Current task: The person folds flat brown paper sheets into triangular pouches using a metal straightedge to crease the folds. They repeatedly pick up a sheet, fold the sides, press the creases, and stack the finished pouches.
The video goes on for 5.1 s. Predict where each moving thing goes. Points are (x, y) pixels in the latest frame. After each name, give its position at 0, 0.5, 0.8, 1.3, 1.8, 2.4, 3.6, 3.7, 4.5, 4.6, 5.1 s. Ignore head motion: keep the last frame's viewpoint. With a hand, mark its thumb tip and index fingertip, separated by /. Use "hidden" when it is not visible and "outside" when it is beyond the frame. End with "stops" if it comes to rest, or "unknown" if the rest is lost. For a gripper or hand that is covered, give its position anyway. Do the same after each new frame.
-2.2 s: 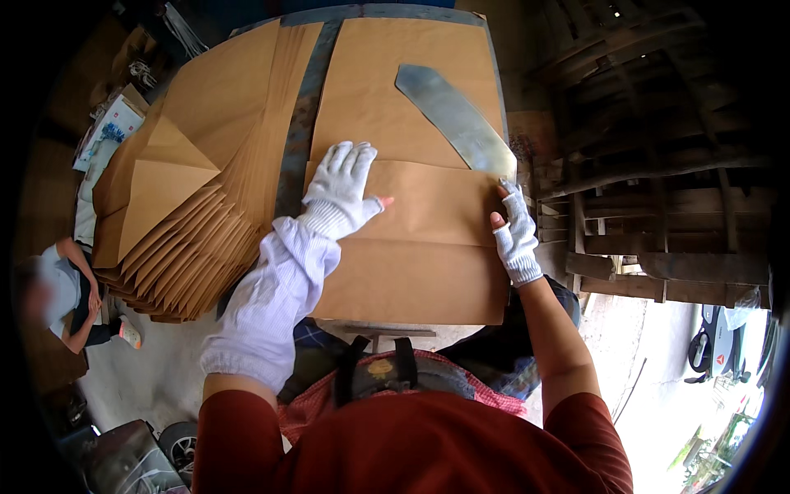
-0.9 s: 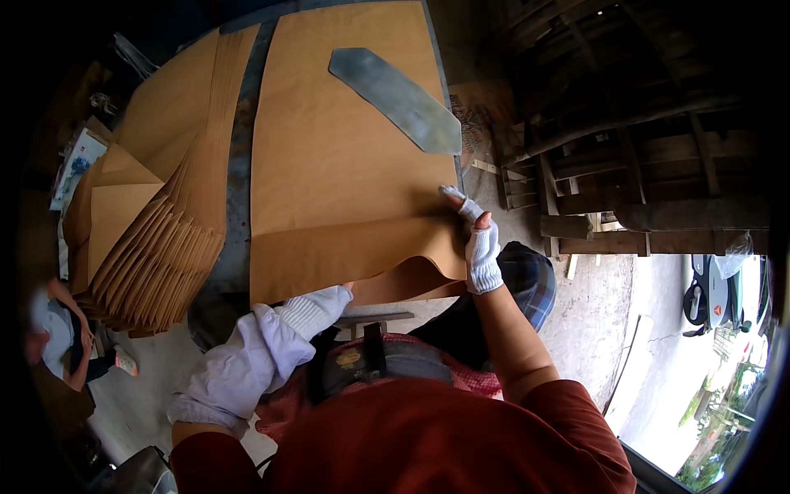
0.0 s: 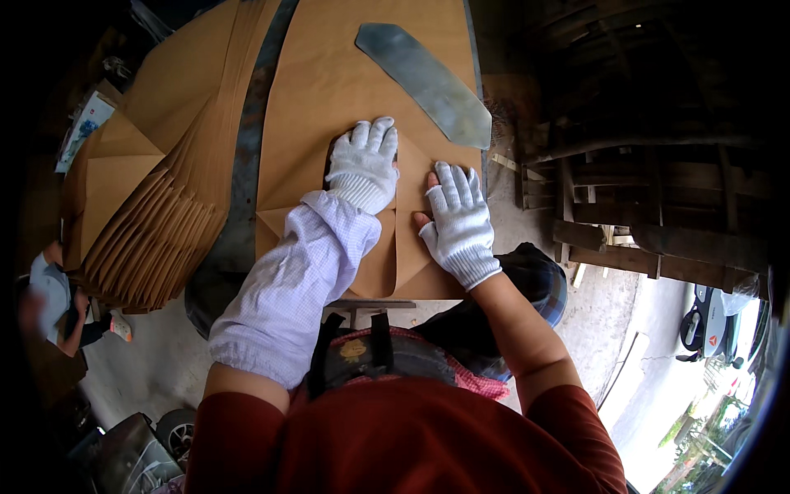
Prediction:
pointed metal straightedge: (426, 84) (426, 84) (426, 84) (414, 72) (366, 105) (363, 208) (361, 204) (363, 203) (375, 176) (373, 194) (370, 190)
brown paper pouch sheet: (368, 142) (369, 136) (368, 137) (367, 143) (371, 127) (371, 120) (367, 120) (373, 123) (377, 107) stops
left hand: (389, 164)/(387, 127) (267, 210)/(281, 177) (316, 230)/(301, 180) (328, 233)/(310, 179) (359, 214)/(344, 158) (319, 253)/(312, 222) (318, 253)/(322, 224) (313, 248)/(319, 227) (331, 195)/(319, 153) (332, 213)/(335, 171) (305, 196)/(292, 163)
right hand: (421, 218)/(435, 178) (383, 198)/(407, 153) (384, 196)/(403, 151) (426, 114)/(451, 95) (436, 100)/(437, 93) (418, 178)/(421, 174) (415, 213)/(405, 192) (433, 235)/(412, 216) (413, 184)/(434, 165) (411, 201)/(417, 180) (425, 205)/(437, 174)

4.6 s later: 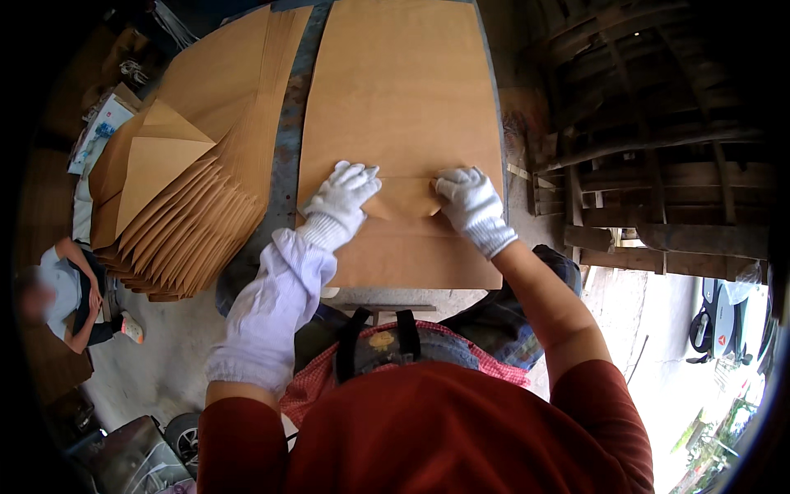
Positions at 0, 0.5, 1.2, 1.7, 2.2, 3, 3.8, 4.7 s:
pointed metal straightedge: (402, 198) (401, 193) (491, 124) (467, 108) stops
brown paper pouch sheet: (401, 116) (405, 113) (398, 117) (172, 97) (183, 126) (200, 113) stops
brown paper pouch sheet: hidden hidden (346, 126) (346, 126) (346, 126) (406, 152) (403, 119) (392, 111)
left hand: (364, 214)/(368, 175) (341, 197)/(327, 166) (302, 172)/(302, 171) (91, 165)/(93, 168) (95, 200)/(97, 198) (328, 207)/(326, 180) (305, 192)/(295, 204) (317, 178)/(302, 162)
right hand: (440, 203)/(444, 184) (453, 206)/(463, 177) (488, 203)/(489, 194) (226, 115)/(224, 101) (227, 164)/(224, 153) (491, 213)/(507, 203) (496, 195)/(499, 193) (431, 199)/(442, 159)

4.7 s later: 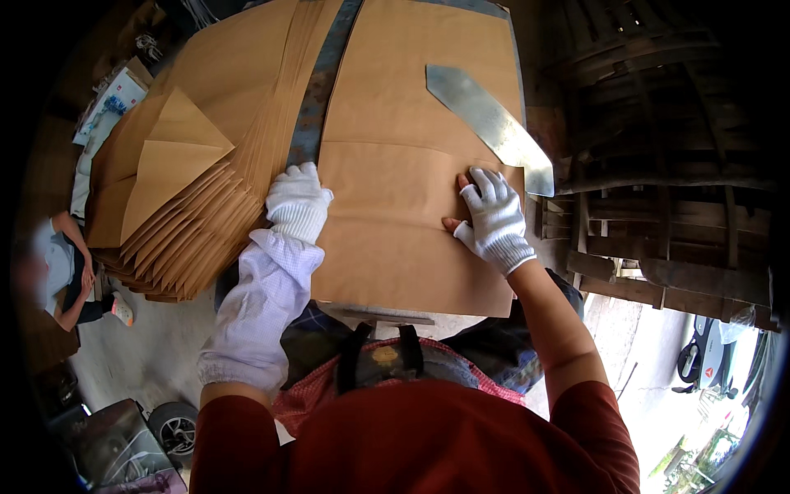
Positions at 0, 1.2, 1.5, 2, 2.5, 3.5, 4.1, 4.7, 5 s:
pointed metal straightedge: (491, 125) (491, 125) (491, 125) (491, 125) (491, 125) (491, 125) (480, 113) (412, 233) (407, 227)
brown paper pouch sheet: (420, 126) (435, 135) (436, 140) (441, 171) (438, 163) (428, 161) (421, 164) (419, 149) (412, 149)
left hand: (330, 184)/(316, 165) (382, 200)/(379, 158) (382, 151)/(380, 117) (410, 278)/(405, 258) (426, 231)/(432, 200) (350, 237)/(347, 193) (369, 250)/(362, 196) (375, 251)/(345, 200) (354, 265)/(356, 233)
right hand: (447, 219)/(463, 179) (443, 232)/(457, 185) (431, 267)/(429, 260) (549, 246)/(509, 219) (468, 242)/(482, 205) (433, 218)/(456, 176) (490, 160)/(513, 144) (483, 204)/(481, 200) (461, 202)/(467, 200)

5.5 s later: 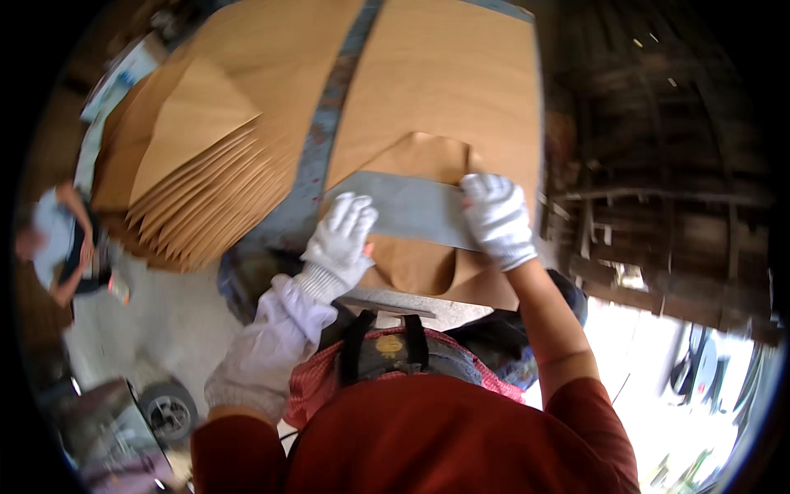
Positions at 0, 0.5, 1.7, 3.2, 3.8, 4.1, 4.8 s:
pointed metal straightedge: (413, 211) (427, 215) (427, 185) (499, 127) stops
brown paper pouch sheet: (438, 136) (446, 143) (437, 118) (293, 46) (201, 103) (215, 81) (215, 81)
brown paper pouch sheet: hidden hidden hidden (415, 133) (415, 133) (415, 133) (434, 151)
left hand: (361, 248)/(369, 215) (348, 248)/(364, 218) (387, 196)/(376, 154) (167, 43)/(168, 37) (136, 186)/(133, 184) (101, 236)/(92, 211) (332, 202)/(341, 176)
right hand: (460, 203)/(463, 186) (420, 239)/(432, 191) (465, 204)/(482, 185) (414, 130)/(418, 113) (264, 178)/(264, 156) (440, 238)/(451, 205) (520, 227)/(523, 207)

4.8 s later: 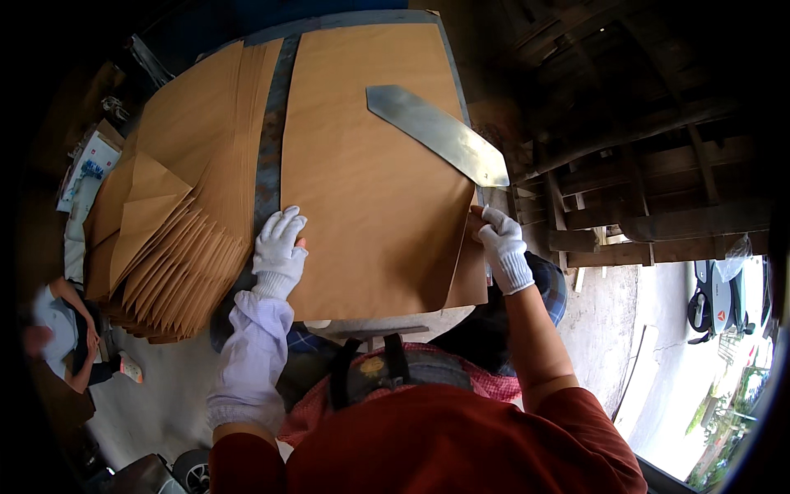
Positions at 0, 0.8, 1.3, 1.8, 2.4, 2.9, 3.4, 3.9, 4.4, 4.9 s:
brown paper pouch sheet: (377, 175) (370, 148) (368, 145) (370, 145) (369, 145) (370, 157) (375, 175) stops
left hand: (298, 246)/(299, 221) (293, 223)/(283, 229) (297, 220)/(280, 208) (326, 243)/(308, 193) (345, 214)/(340, 176) (336, 157)/(331, 138) (409, 291)/(411, 272) (385, 215)/(382, 180) (307, 198)/(318, 170) (327, 266)/(318, 221)
right hand: (477, 224)/(475, 204) (473, 215)/(481, 206) (413, 224)/(419, 183) (434, 222)/(451, 177) (416, 242)/(413, 192) (405, 289)/(408, 262) (503, 222)/(466, 205) (426, 244)/(434, 204) (414, 243)/(426, 202) (392, 224)/(402, 182)

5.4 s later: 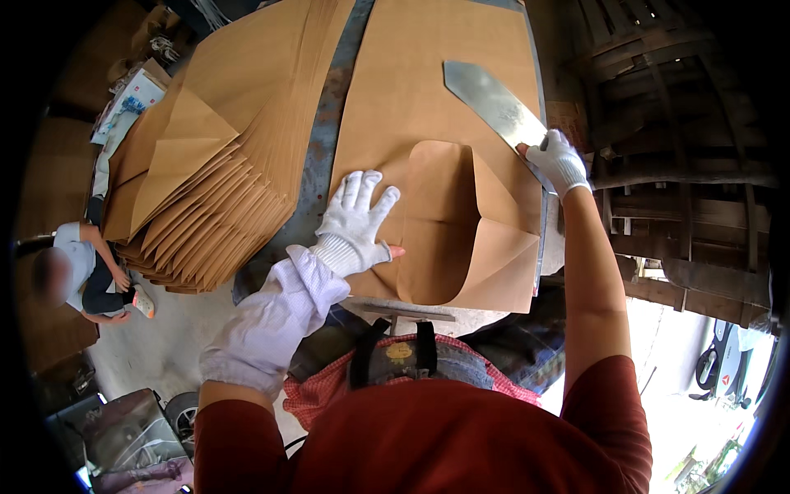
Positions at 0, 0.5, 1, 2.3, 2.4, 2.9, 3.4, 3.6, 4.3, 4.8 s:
pointed metal straightedge: (504, 117) (437, 231) (419, 225) (428, 220) (428, 220) (433, 193) (433, 218) (448, 198) (486, 147) (477, 136)
brown paper pouch sheet: (439, 148) (441, 142) (431, 142) (439, 141) (437, 140) (440, 122) (440, 131) (444, 119) (428, 153) (195, 84)
left hand: (396, 245)/(396, 187) (374, 243)/(353, 197) (368, 260)/(370, 230) (370, 250)/(376, 234) (373, 241)/(376, 228) (394, 207)/(372, 153) (412, 255)/(427, 200) (401, 219)/(397, 178) (334, 205)/(330, 203) (112, 111)/(112, 113)
right hand: (525, 147)/(555, 130) (493, 215)/(498, 209) (474, 202)/(480, 196) (492, 256)/(479, 243) (494, 264)/(485, 252) (481, 216)/(509, 184) (454, 256)/(463, 206) (474, 231)/(484, 194) (514, 215)/(516, 196) (299, 99)/(304, 79)

